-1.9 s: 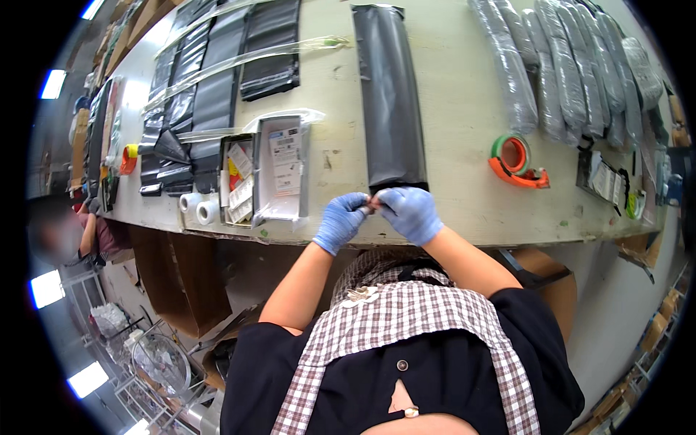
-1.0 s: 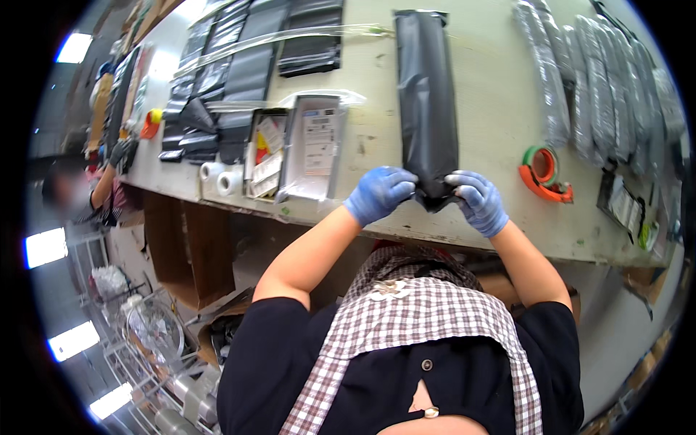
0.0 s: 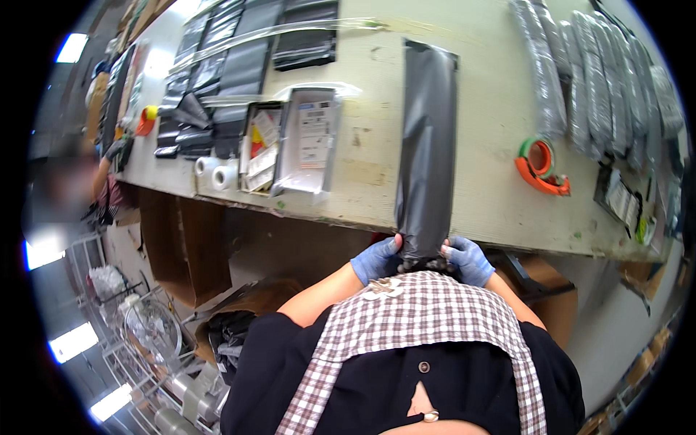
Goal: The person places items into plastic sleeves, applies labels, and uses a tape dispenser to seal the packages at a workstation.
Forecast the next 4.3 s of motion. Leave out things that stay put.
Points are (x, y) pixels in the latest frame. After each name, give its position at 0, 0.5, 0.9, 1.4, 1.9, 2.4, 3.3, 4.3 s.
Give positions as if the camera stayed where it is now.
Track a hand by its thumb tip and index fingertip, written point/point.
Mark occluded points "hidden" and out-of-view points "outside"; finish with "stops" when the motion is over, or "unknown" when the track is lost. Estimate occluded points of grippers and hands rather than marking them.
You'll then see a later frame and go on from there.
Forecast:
dark gray plastic mailer sleeve: (427, 150) (403, 122) (403, 122) (403, 122) (403, 122) (403, 122) (403, 122) (433, 136)
white shipping label: (313, 133) (313, 133) (313, 131) (382, 166) (428, 151) (427, 155) (445, 177) (428, 113)
left hand: (400, 232)/(434, 240) (316, 163)/(316, 141) (312, 158)/(304, 155) (374, 205)/(375, 199) (395, 202)/(393, 197) (401, 206)/(401, 202) (332, 232)/(329, 233) (430, 134)/(400, 103)
right hand: (440, 246)/(439, 245) (465, 217)/(463, 212) (464, 211)/(463, 203) (383, 187)/(383, 170) (424, 167)/(425, 146) (422, 172)/(425, 153) (491, 167)/(485, 164) (423, 183)/(439, 146)

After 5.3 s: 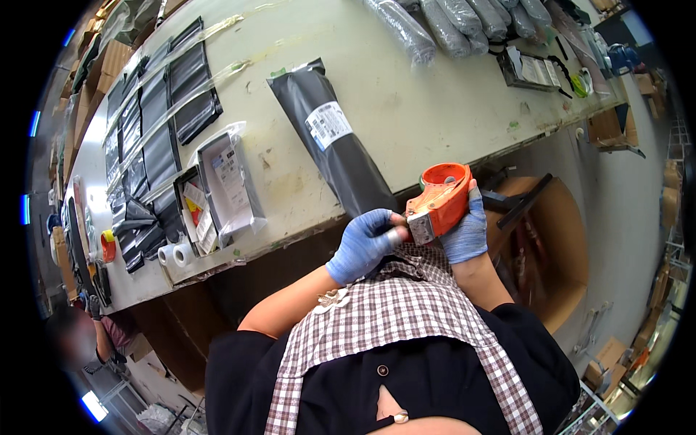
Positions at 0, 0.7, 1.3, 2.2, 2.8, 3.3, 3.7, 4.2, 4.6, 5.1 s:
dark gray plastic mailer sleeve: (335, 145) (328, 159) (379, 163) (336, 173) (334, 184) (317, 109) hidden hidden hidden hidden
white shipping label: (327, 125) (309, 133) (323, 140) (318, 153) (315, 170) (321, 117) hidden hidden hidden hidden
orange tape dispenser with green tape: (439, 200) (429, 201) (474, 184) (471, 106) (428, 87) stops
long bubble-wrapped item: (400, 24) (400, 24) (400, 24) (400, 24) (400, 24) (400, 24) (400, 24) (368, 19) (336, 88) (345, 98)
dark gray plastic mailer sleeve: hidden hidden hidden hidden hidden hidden hidden (181, 67) (192, 81) (196, 89)
left hand: (403, 231)/(402, 223) (358, 230)/(354, 223) (427, 190)/(434, 149) (393, 198)/(402, 173) (396, 207)/(405, 185) (380, 230)/(384, 230) (290, 129)/(272, 84) (209, 123)/(201, 108) (200, 122)/(197, 118) (197, 118)/(196, 114)
right hand: (477, 179)/(448, 171) (448, 190)/(447, 182) (455, 194)/(440, 185) (459, 100)/(465, 82) (406, 170)/(419, 131) (401, 254)/(375, 244) outside (362, 30)/(376, 22) (342, 113)/(350, 94) (348, 129)/(358, 107)

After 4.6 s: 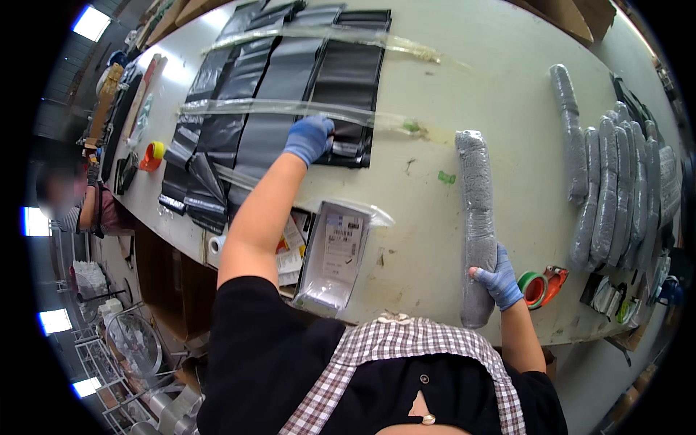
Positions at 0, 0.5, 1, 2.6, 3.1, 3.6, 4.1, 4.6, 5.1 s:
long bubble-wrapped item: (478, 226) (476, 235) (472, 236) (469, 295) (440, 269) (434, 311) (450, 310) (460, 321) (460, 321)
dark gray plastic mailer sleeve: (348, 87) (347, 98) (352, 76) (486, 175) (445, 151) (468, 220) (474, 186) (457, 206) (457, 206)
left hand: (330, 137)/(329, 130) (329, 129)/(330, 123) (329, 123)/(328, 117) (461, 237)/(462, 229) (434, 225)/(430, 214) (438, 296)/(425, 263) (455, 291)/(441, 256) (433, 277)/(420, 242) (425, 276)/(437, 253)
right hand: (472, 267)/(484, 239) (465, 278)/(479, 250) (463, 278)/(475, 252) (459, 343)/(490, 307) (480, 229)/(486, 225) (575, 305)/(577, 303) (592, 289)/(593, 293) (592, 286)/(593, 290) (596, 287)/(597, 288)

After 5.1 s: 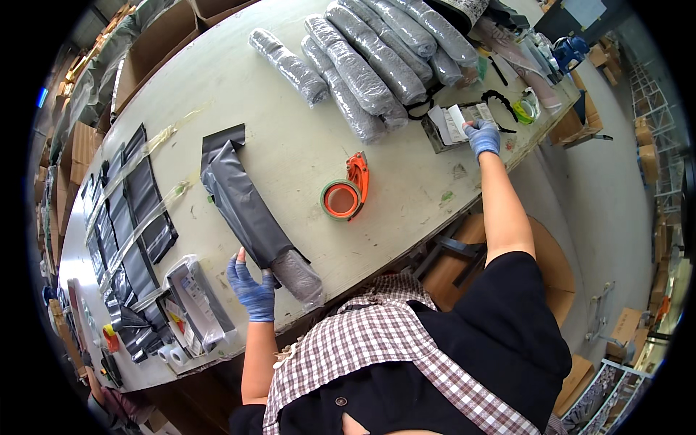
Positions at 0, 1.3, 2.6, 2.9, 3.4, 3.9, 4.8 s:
dark gray plastic mailer sleeve: (245, 203) (245, 203) (245, 203) (245, 203) (241, 202) (242, 201) (230, 216)
small white paper card: hidden (455, 121) (453, 121) (463, 107) (291, 265) hidden hidden
left hand: (263, 269)/(241, 248) (265, 268)/(255, 254) (267, 270)/(256, 254) (269, 270)/(257, 251) (269, 261)/(259, 254) (270, 261)/(257, 254) (275, 287)/(276, 286)
right hand: (463, 124)/(467, 124) (444, 127)/(458, 120) (446, 122)/(454, 120) (463, 111)/(469, 110) (303, 265)/(302, 262) (287, 273)/(280, 243) (296, 288)/(285, 277)

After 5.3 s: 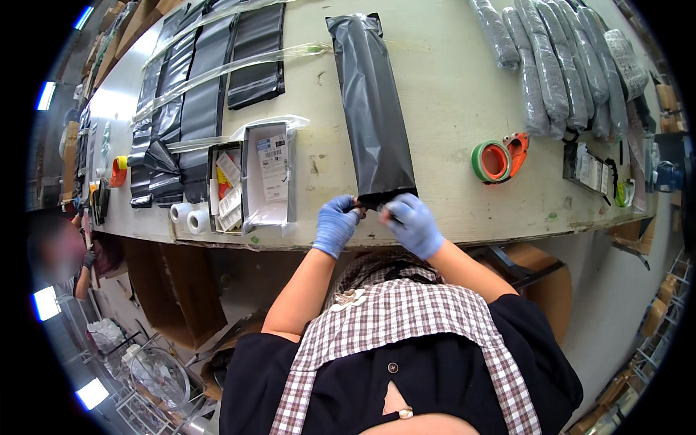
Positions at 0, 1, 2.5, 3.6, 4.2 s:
dark gray plastic mailer sleeve: (372, 109) (395, 160) (410, 123) stops
white shipping label: (273, 165) (273, 165) (274, 162) (409, 185) (408, 186)
left hand: (359, 208)/(359, 201) (386, 247)/(378, 249) (283, 196)/(282, 181) (370, 228)/(369, 219) (372, 231)/(370, 228)
right hand: (389, 220)/(392, 215) (430, 237)/(436, 236) (395, 382)/(368, 386) (404, 194)/(403, 169) (405, 192)/(411, 158)

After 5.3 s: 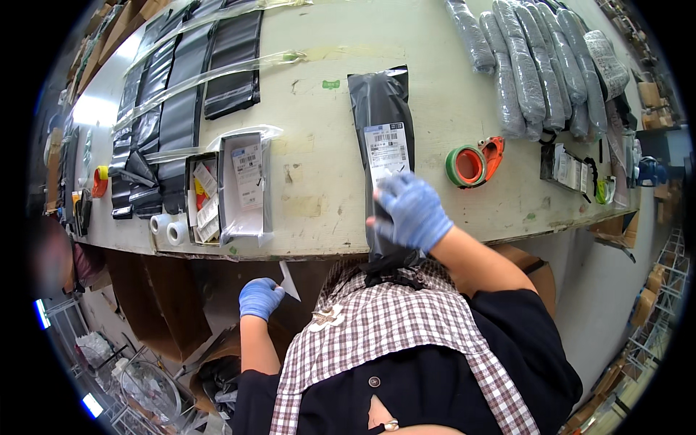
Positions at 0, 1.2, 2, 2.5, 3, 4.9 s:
orange tape dispenser with green tape: (474, 163) (500, 240) (457, 263) (468, 262) (429, 319) (489, 177)
dark gray plastic mailer sleeve: (385, 169) (401, 192) (390, 189) (400, 192) (413, 199) hidden
white shipping label: (388, 159) (391, 183) (392, 175) (400, 178) (409, 174) hidden
left hand: (280, 289)/(274, 289) (395, 278)/(371, 238) (376, 263)/(374, 263) (393, 249)/(426, 242) (430, 242)/(448, 226) unknown
right hand: (378, 208)/(383, 184) (520, 236)/(510, 221) (491, 251)/(480, 245) (487, 257)/(481, 242) (405, 335)/(417, 302) (422, 26)/(436, 1)

